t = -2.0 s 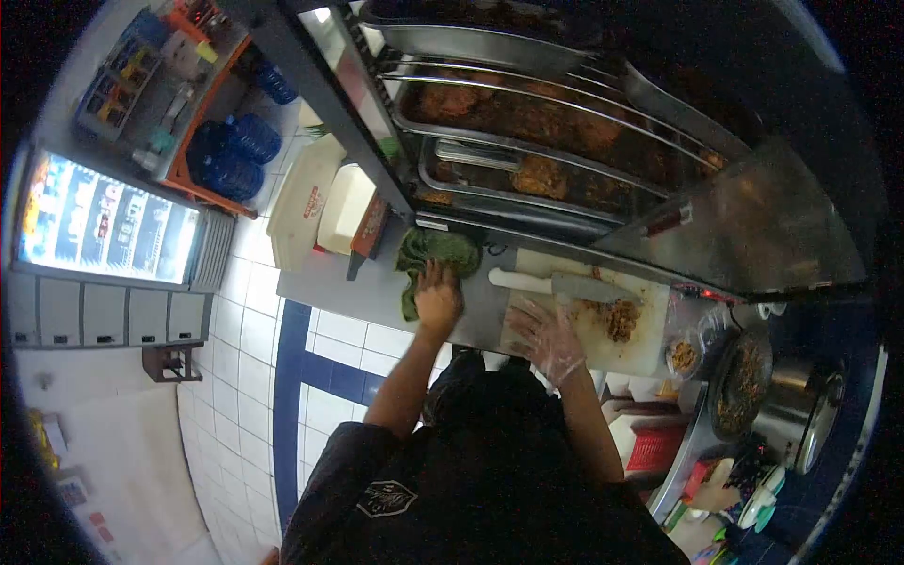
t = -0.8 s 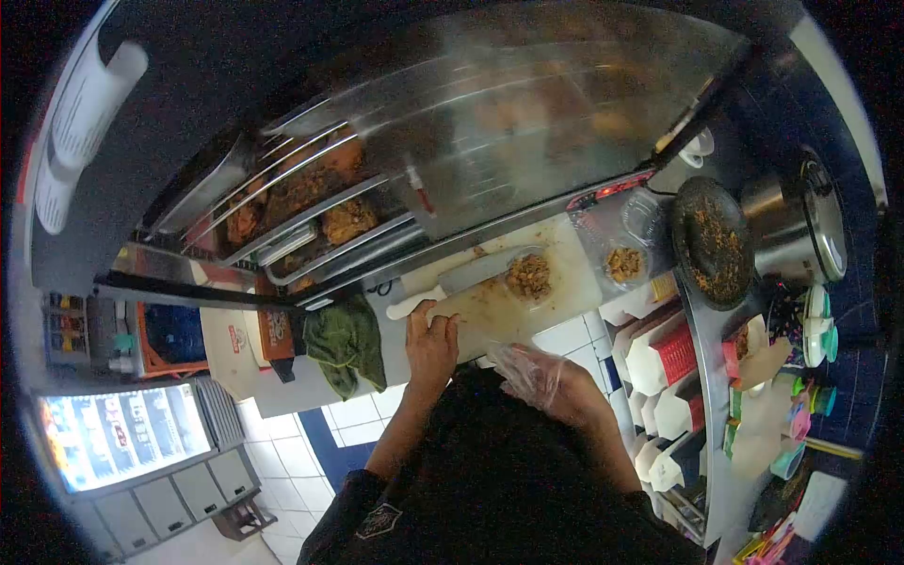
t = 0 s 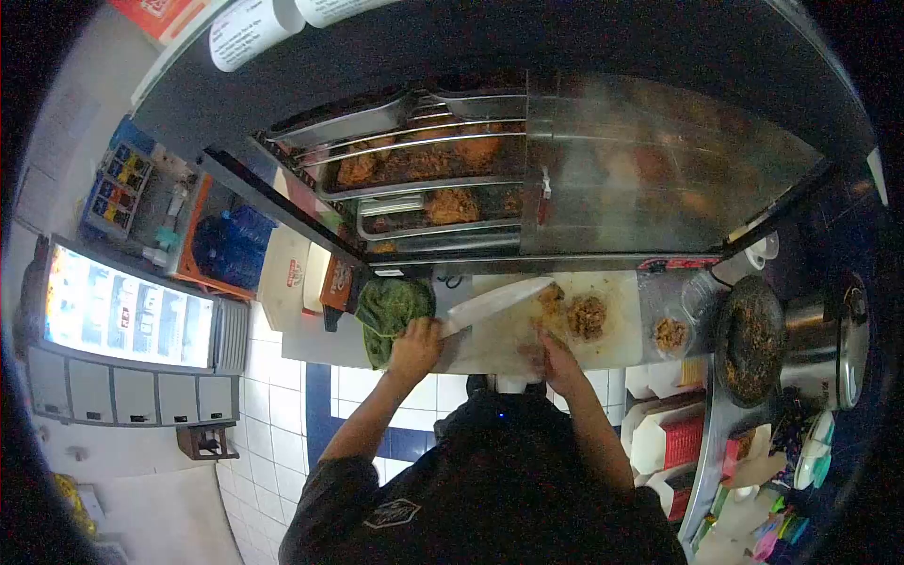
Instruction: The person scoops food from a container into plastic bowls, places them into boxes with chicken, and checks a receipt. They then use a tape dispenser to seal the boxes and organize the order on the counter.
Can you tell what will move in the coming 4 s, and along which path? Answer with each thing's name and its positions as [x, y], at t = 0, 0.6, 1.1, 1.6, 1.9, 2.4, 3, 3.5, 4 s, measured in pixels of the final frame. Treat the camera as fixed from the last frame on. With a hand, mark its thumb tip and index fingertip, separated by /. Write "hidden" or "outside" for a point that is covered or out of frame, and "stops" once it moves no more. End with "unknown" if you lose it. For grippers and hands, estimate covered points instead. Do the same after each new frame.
white-handled knife: [483, 304] [503, 312] stops
red and white box of chicken and rice: [743, 452] [743, 452] [743, 452] [743, 452] [743, 452] [743, 452] [748, 444] [739, 447] [685, 485]
white paper receipt: [339, 8] [339, 8] [339, 8] outside [643, 310] [749, 510] hidden hidden hidden
left hand: [441, 341]/[436, 325] [481, 345]/[472, 328] [376, 368]/[360, 296] [404, 334]/[396, 324] [407, 321]/[386, 317] [528, 394]/[511, 380] [727, 468]/[728, 460] [734, 447]/[727, 442] [697, 479]/[693, 467]
right hand: [548, 325]/[533, 322] [529, 320]/[529, 310] [394, 314]/[387, 295] outside [659, 356]/[683, 324] [747, 519]/[762, 511] [752, 456]/[753, 456] [730, 462]/[709, 464] [672, 517]/[674, 509]

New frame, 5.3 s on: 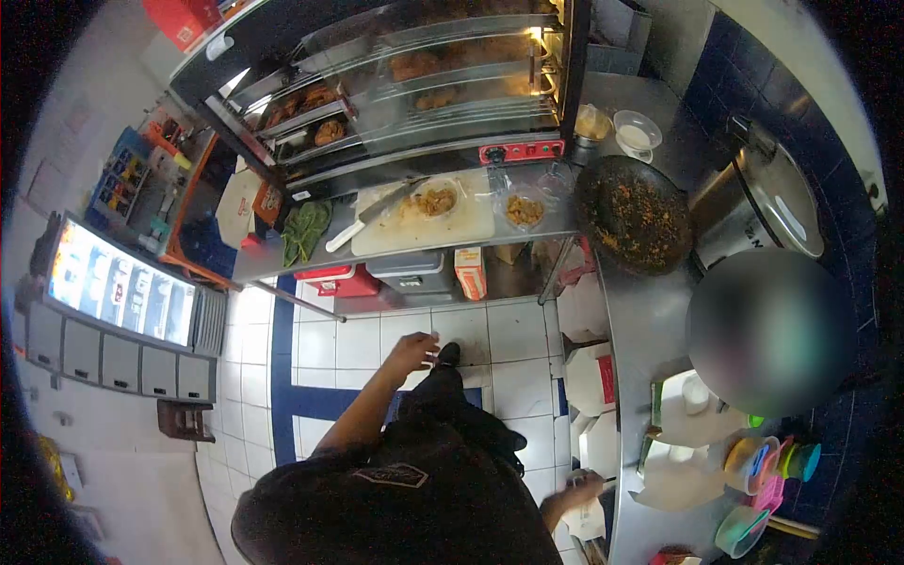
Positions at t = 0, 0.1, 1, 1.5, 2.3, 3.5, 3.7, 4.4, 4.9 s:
green cloth: [305, 229] [305, 229] [305, 229] [305, 229] [305, 229] [305, 229] [305, 229] [309, 222] [263, 199]
clear plastic container of chopped chicken: [435, 201] [435, 201] [413, 215] [477, 240] [684, 531] hidden hidden hidden hidden
clear plastic container of chopped chicken: [524, 210] [524, 210] [510, 247] [538, 475] [634, 544] hidden hidden hidden hidden
sliding glass warmer door: [452, 78] [452, 78] [452, 78] [452, 78] [452, 78] [452, 78] [452, 78] [452, 78] [351, 66]
left hand: [436, 330]/[440, 338] [415, 281]/[420, 292] [400, 223]/[398, 221] [460, 227]/[472, 221] [674, 532]/[676, 528] [369, 296]/[426, 287] [332, 270]/[323, 249] [311, 237]/[310, 229] [232, 191]/[227, 186]
right hand: [595, 476]/[599, 477] [573, 387]/[562, 389] [523, 257]/[526, 260] [550, 500]/[549, 507] [634, 557]/[629, 560] [548, 419]/[559, 402] [532, 402]/[537, 399] [428, 198]/[435, 192] [289, 137]/[304, 109]

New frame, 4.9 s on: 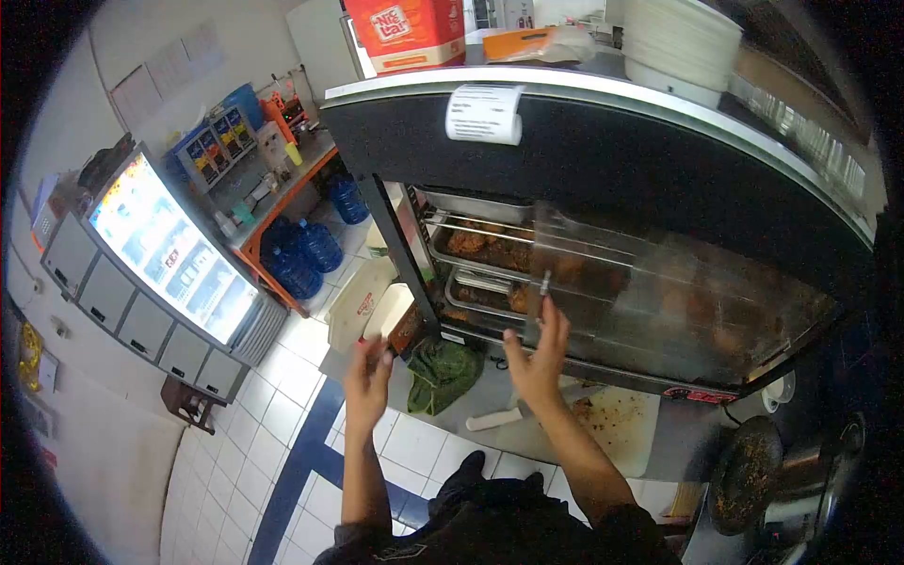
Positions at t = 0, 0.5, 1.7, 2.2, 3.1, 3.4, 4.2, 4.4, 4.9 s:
white paper receipt: [483, 114] [501, 124] hidden hidden hidden hidden hidden hidden hidden
sliding glass warmer door: [664, 304] [478, 245] hidden hidden hidden hidden hidden hidden hidden
left hand: [389, 356]/[379, 335] [472, 128]/[446, 92] unknown
right hand: [513, 330]/[551, 297] [394, 317]/[417, 283] unknown

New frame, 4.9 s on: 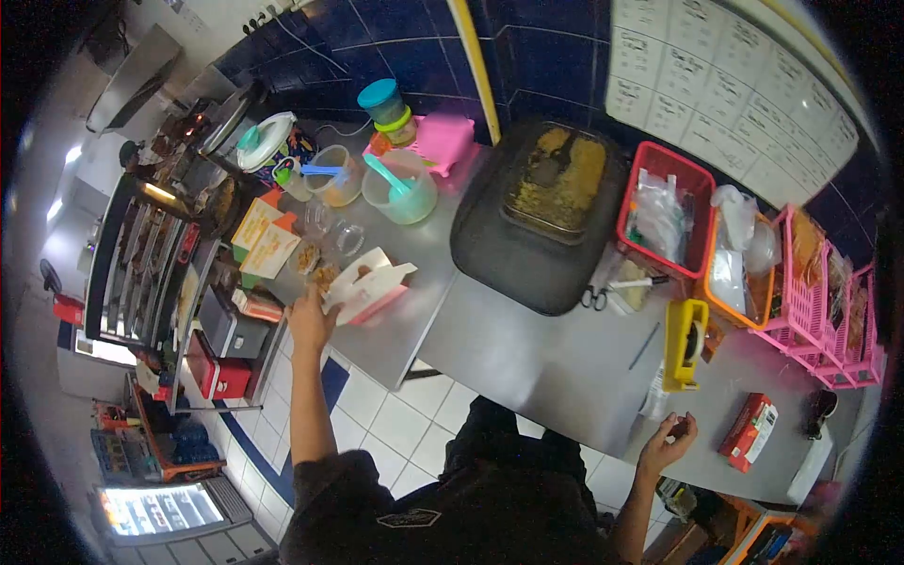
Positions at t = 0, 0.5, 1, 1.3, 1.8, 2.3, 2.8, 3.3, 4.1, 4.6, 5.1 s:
clear plastic container of chopped chicken: [323, 277] [323, 277] [323, 277] [323, 277] [323, 277] [323, 277] [323, 277] [344, 272] [350, 284] stops
red and white box of chicken and rice: [367, 288] [405, 293] [438, 317] stops
small orange stapler: hidden hidden hidden hidden [642, 225] [665, 206] [297, 328] [267, 344] [308, 285] [313, 303] [311, 315]
left hand: [339, 305]/[324, 287] [406, 284]/[412, 292] [397, 293]/[404, 302] [390, 300]/[400, 305] [377, 357]/[377, 352] [372, 342]/[376, 338] [297, 342]/[300, 320] [272, 341]/[276, 339] [319, 283]/[321, 287] [311, 294]/[321, 303] [312, 295]/[326, 306]
right hand: [672, 414]/[685, 410] [470, 362]/[475, 344] [480, 330]/[480, 324] [638, 227]/[635, 229] [635, 206]/[644, 210] [651, 208]/[664, 200] [300, 325]/[304, 320] [355, 246]/[360, 239] [343, 306]/[352, 298] [341, 307]/[345, 303] [340, 309]/[345, 305]

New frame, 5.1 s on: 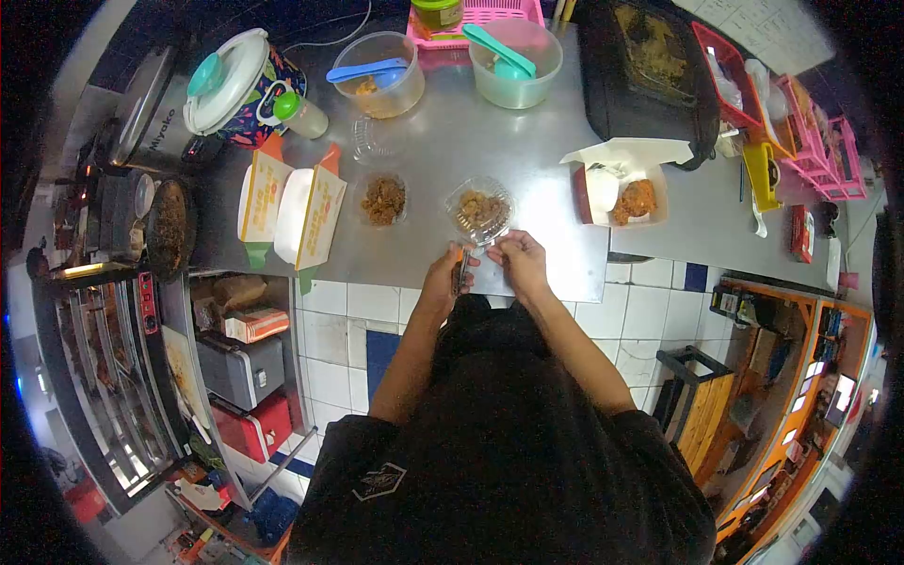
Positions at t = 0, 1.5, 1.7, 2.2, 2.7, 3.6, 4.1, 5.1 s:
clear plastic container of chopped chicken: [480, 212] [484, 212] [484, 213] [482, 213] [483, 213] [483, 213] [518, 207] [491, 203]
small orange stapler: [459, 270] [467, 268] [470, 268] [476, 266] [477, 268] [479, 268] [469, 273] [478, 265]
left hand: [452, 240]/[472, 247] [466, 243]/[478, 246] [467, 240]/[480, 245] [476, 245]/[485, 250] [478, 244]/[484, 250] [477, 246]/[485, 252] [466, 251]/[476, 257] [470, 238]/[479, 246]
right hand: [502, 239]/[502, 232] [507, 240]/[507, 234] [505, 241]/[505, 236] [503, 244]/[502, 241] [500, 247]/[502, 242] [504, 246]/[504, 240] [554, 238]/[548, 230] [527, 227]/[519, 224]

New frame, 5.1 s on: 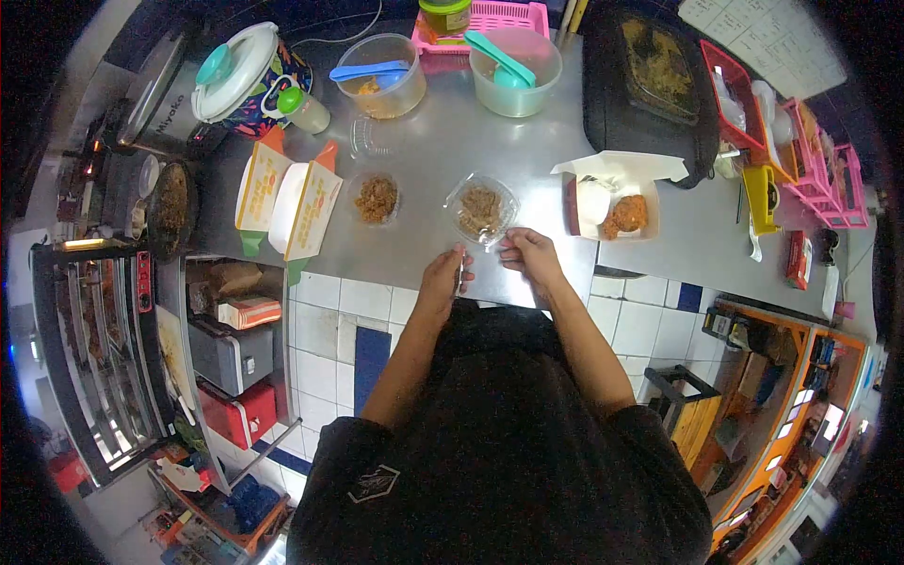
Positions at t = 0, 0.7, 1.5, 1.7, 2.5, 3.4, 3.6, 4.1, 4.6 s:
clear plastic container of chopped chicken: [376, 198] [376, 198] [376, 198] [383, 197] [410, 200] [408, 208] [408, 209] [408, 207] [432, 209]
clear plastic container of chopped chicken: [480, 209] [479, 213] [486, 160] stops
small orange stapler: [462, 268] [470, 264] [332, 241] [339, 233] [353, 228] [388, 246] [389, 247] [391, 250] [390, 263]
left hand: [455, 242]/[465, 251] [469, 243]/[479, 248] [339, 221]/[349, 230] [328, 216]/[350, 223] [364, 218]/[374, 227] [380, 231]/[399, 238] [382, 230]/[399, 241] [380, 233]/[400, 240] [376, 247]/[397, 252]
right hand: [514, 234]/[507, 232] [501, 241]/[496, 243] [395, 134]/[406, 112] [407, 165]/[387, 138] [415, 220]/[417, 218] [411, 230]/[410, 233] [409, 231]/[408, 233] [402, 234]/[400, 237] [453, 219]/[448, 218]

